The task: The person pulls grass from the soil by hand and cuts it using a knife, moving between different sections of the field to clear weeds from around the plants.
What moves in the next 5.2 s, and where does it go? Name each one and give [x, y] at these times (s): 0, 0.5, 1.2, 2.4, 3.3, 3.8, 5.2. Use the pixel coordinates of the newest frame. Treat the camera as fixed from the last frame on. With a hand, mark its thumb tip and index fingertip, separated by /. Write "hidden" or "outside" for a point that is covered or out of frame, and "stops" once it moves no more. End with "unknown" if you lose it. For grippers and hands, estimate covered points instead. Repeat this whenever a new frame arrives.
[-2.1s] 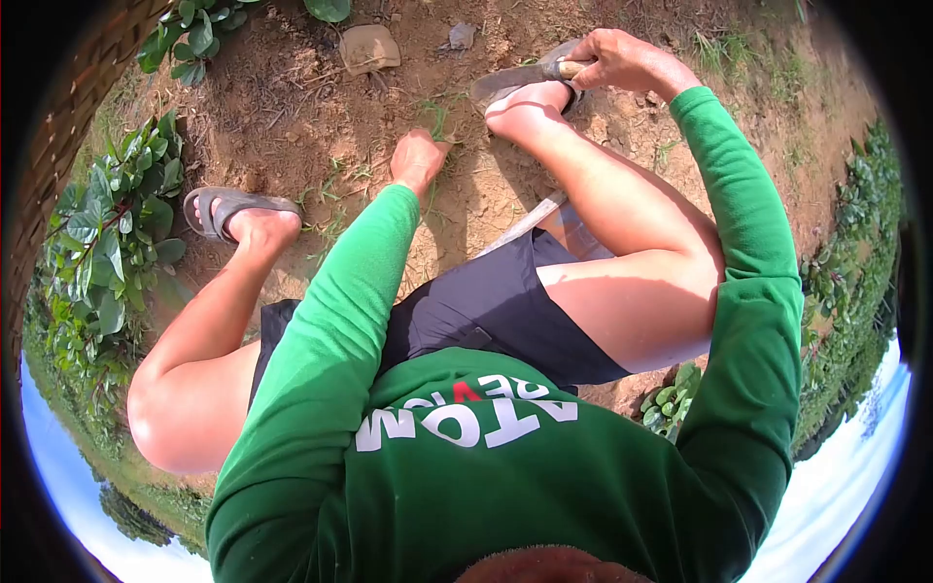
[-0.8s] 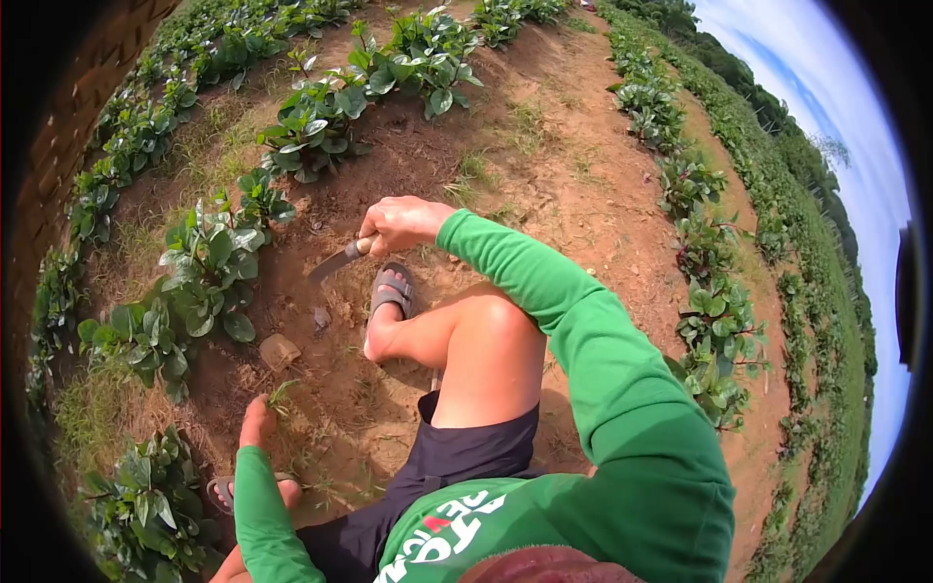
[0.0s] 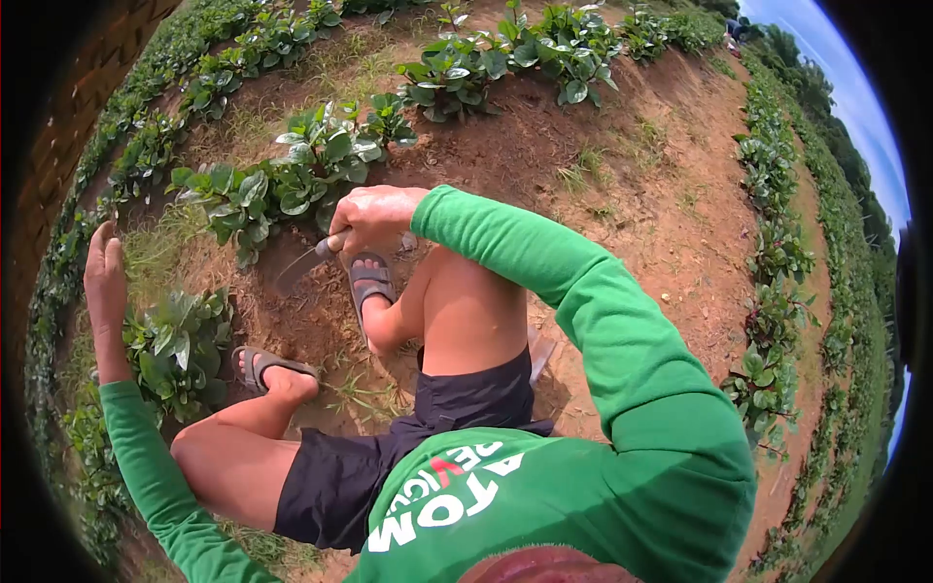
curved knife with wooden handle: [316, 254] [286, 314] [278, 326] [203, 434] [182, 465] [187, 481] [181, 475]
low plastic stool: [539, 353] hidden hidden [233, 429] [230, 576] hidden hidden
left hand: [108, 240]/[105, 220] [67, 356]/[55, 344] [142, 445]/[147, 456] [219, 465]/[224, 475] [196, 488]/[192, 489] [193, 491]/[195, 491] [183, 483]/[182, 482]
right hand: [351, 254]/[341, 245] [318, 289]/[306, 285] [299, 308]/[282, 294] [211, 421]/[206, 419] [204, 475]/[203, 462] [193, 484]/[190, 472] [185, 479]/[186, 468]

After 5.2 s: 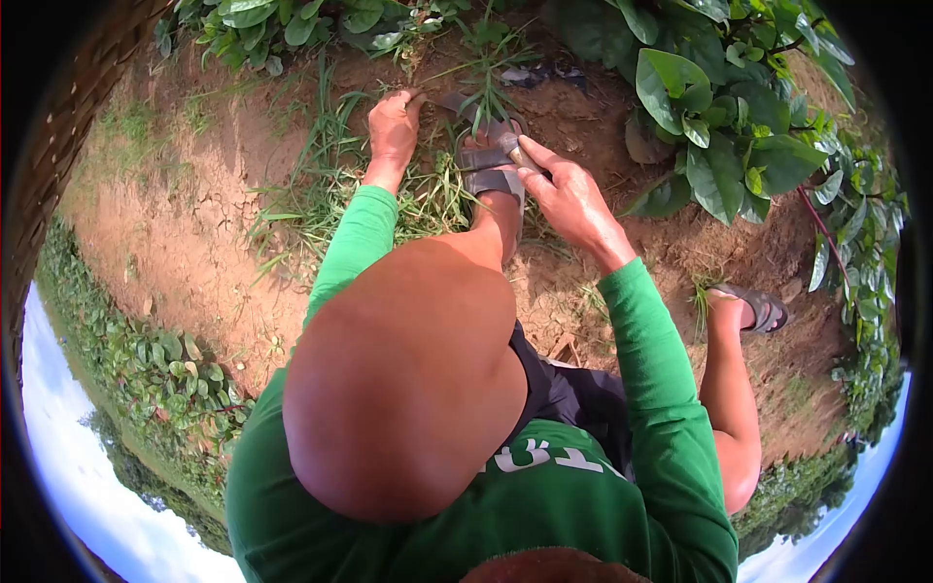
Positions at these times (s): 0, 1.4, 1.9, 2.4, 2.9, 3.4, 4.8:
curved knife with wooden handle: [497, 134] [572, 83] [584, 88] [559, 61] [525, 16] outside outside
bunch of long leafy weeds: [420, 26] hidden hidden outside outside outside outside
left hand: [414, 96]/[407, 88] [451, 24]/[449, 15] outside outside outside outside outside
right hand: [524, 171]/[525, 141] [586, 139]/[595, 115] [595, 146]/[605, 120] [573, 111]/[583, 85] [533, 45]/[542, 22] [486, 6]/outside outside

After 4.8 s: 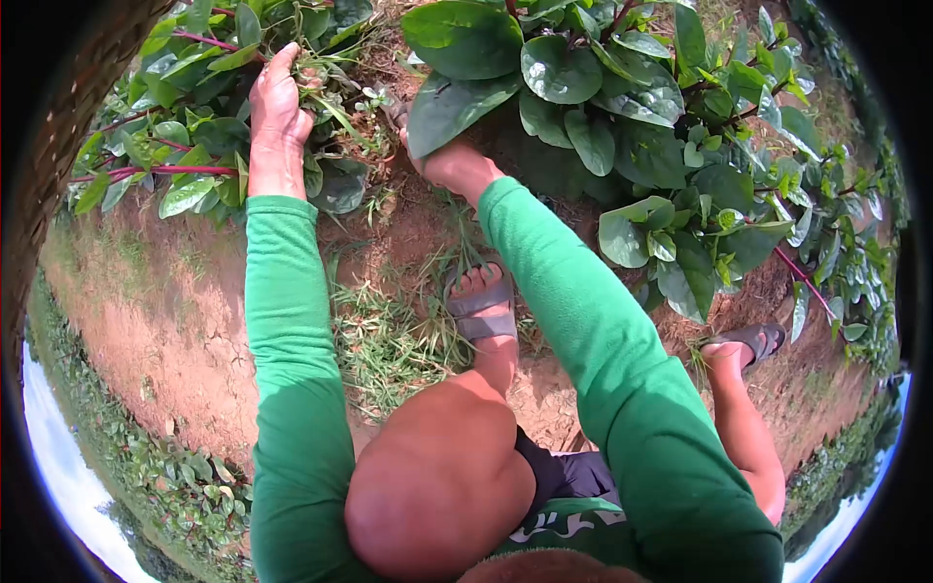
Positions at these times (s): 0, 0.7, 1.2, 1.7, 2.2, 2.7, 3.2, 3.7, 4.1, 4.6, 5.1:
curved knife with wooden handle: [391, 105] [595, 321] [720, 385] [717, 373] [724, 369] [731, 377] [736, 423] [743, 438] [749, 414] [633, 323] [537, 278]
bunch of long leafy weeds: [324, 85] [273, 365] [647, 397] hidden hidden hidden hidden hidden hidden hidden hidden
small clump of grass blades: hidden hidden hidden [329, 236] [356, 215] [525, 294] hidden hidden hidden hidden hidden
spiky grass tuft: [464, 240] [464, 240] [464, 240] [464, 240] [464, 240] [464, 240] [464, 240] [464, 240] [464, 240] [466, 213] [453, 199]
left hand: [293, 45]/[299, 48] [247, 352]/[251, 343] [659, 415]/[637, 381] [277, 229]/[264, 229] [349, 197]/[341, 207] [511, 264]/[496, 251] [236, 436]/[233, 435] [280, 483]/[227, 426] [487, 281]/[467, 251] [486, 268]/[495, 237] [454, 217]/[446, 210]
right hand: [405, 130]/[403, 123] [625, 371]/[629, 324] [732, 418]/[740, 376] [749, 417]/[750, 375] [753, 411]/[755, 368] [756, 417]/[758, 378] [750, 446]/[749, 416] [754, 459]/[761, 428] [756, 449]/[766, 414] [651, 369]/[652, 324] [563, 327]/[557, 295]

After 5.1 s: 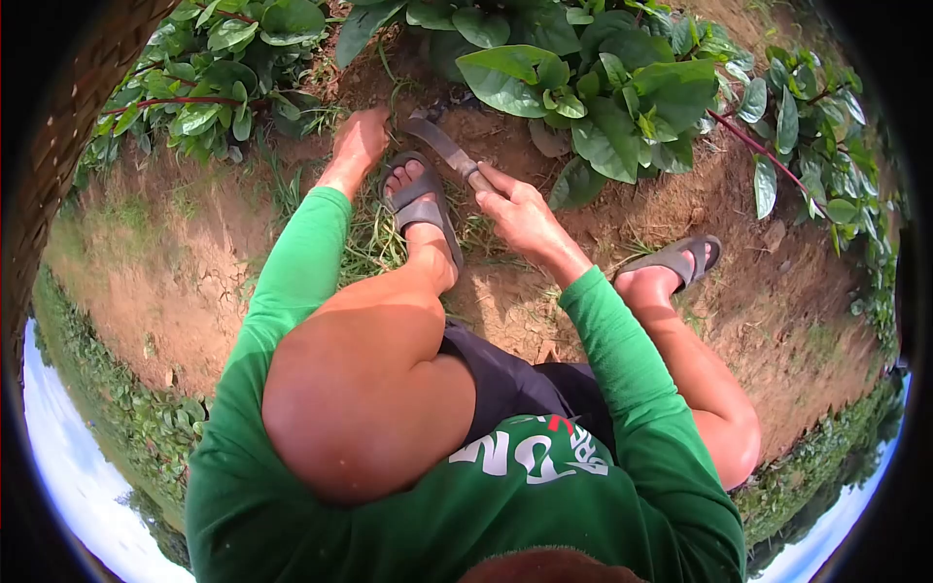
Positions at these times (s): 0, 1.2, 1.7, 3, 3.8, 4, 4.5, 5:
curved knife with wooden handle: [453, 154] [475, 134] [495, 129] [463, 144] [432, 128] [405, 129] [407, 122] [375, 126]
spiky grass tuft: [388, 105] [399, 69] [333, 119] hidden hidden hidden hidden hidden
left hand: [389, 120]/[385, 117] [408, 89]/[421, 73] [341, 120]/[340, 110] [382, 116]/[362, 98] [345, 127]/[330, 121] [345, 104]/[333, 104] [331, 115]/[319, 118] [320, 112]/[323, 118]
right hand: [480, 197]/[482, 175] [496, 177]/[504, 152] [512, 172]/[519, 146] [494, 194]/[499, 164] [457, 161]/[462, 138] [431, 161]/[435, 134] [429, 155]/[434, 128] [394, 150]/[398, 127]

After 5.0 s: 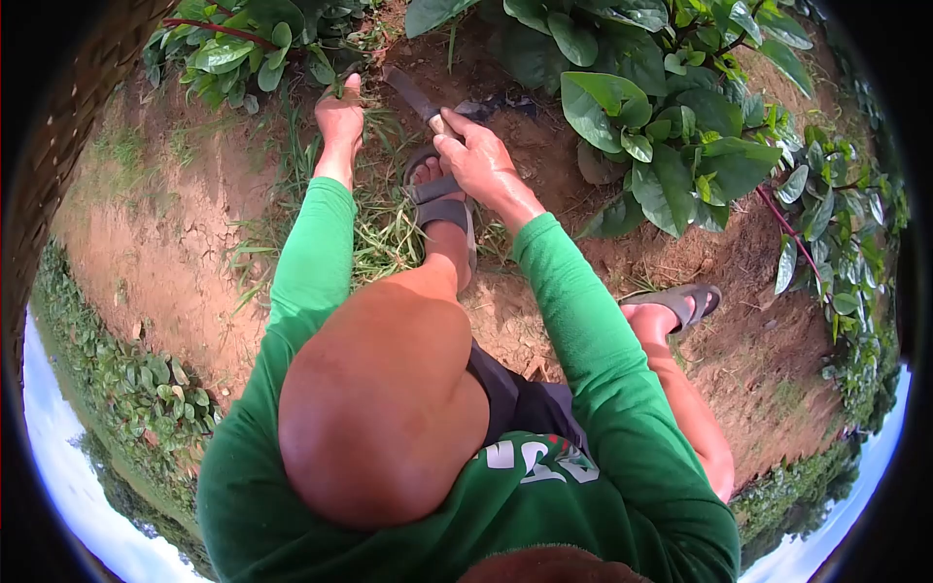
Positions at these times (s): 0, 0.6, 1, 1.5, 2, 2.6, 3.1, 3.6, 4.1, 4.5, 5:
curved knife with wooden handle: [426, 109] [473, 81] [424, 40] [466, 88] [400, 139] [311, 113] [345, 106] [369, 146] [377, 143] [389, 152] [372, 140]
left hand: [361, 78]/[360, 85] [357, 30]/[347, 26] [343, 21]/[329, 21] [367, 249]/[364, 239] [294, 106]/[286, 99] [283, 106]/[282, 105] [334, 182]/[331, 179] [315, 151]/[305, 157] [302, 147]/[300, 149] [331, 172]/[324, 160] [350, 165]/[343, 160]
right hand: [443, 141]/[448, 116] [490, 124]/[502, 97] [432, 61]/[431, 53] [485, 132]/[491, 106] [432, 179]/[430, 142] [334, 131]/[329, 122] [374, 141]/[370, 110] [396, 176]/[392, 145] [407, 177]/[402, 146] [415, 168]/[413, 149] [395, 157]/[393, 134]

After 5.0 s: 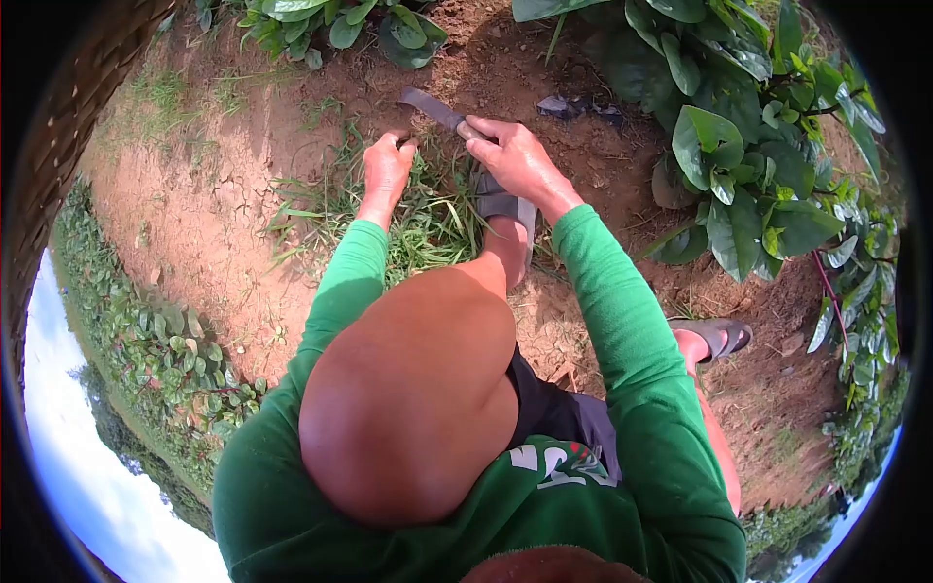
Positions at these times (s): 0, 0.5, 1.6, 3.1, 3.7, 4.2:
curved knife with wooden handle: [452, 120] [472, 164] [514, 164] [599, 156] [592, 167] [568, 172]
left hand: [416, 140]/[409, 133] [406, 140]/[398, 135] [435, 132]/[431, 124] [483, 137]/[481, 121] [489, 160]/[492, 138] [407, 190]/[409, 184]
right hand: [476, 142]/[474, 117] [508, 196]/[499, 172] [540, 180]/[533, 165] [635, 197]/[631, 172] [630, 200]/[621, 169] [604, 202]/[595, 176]

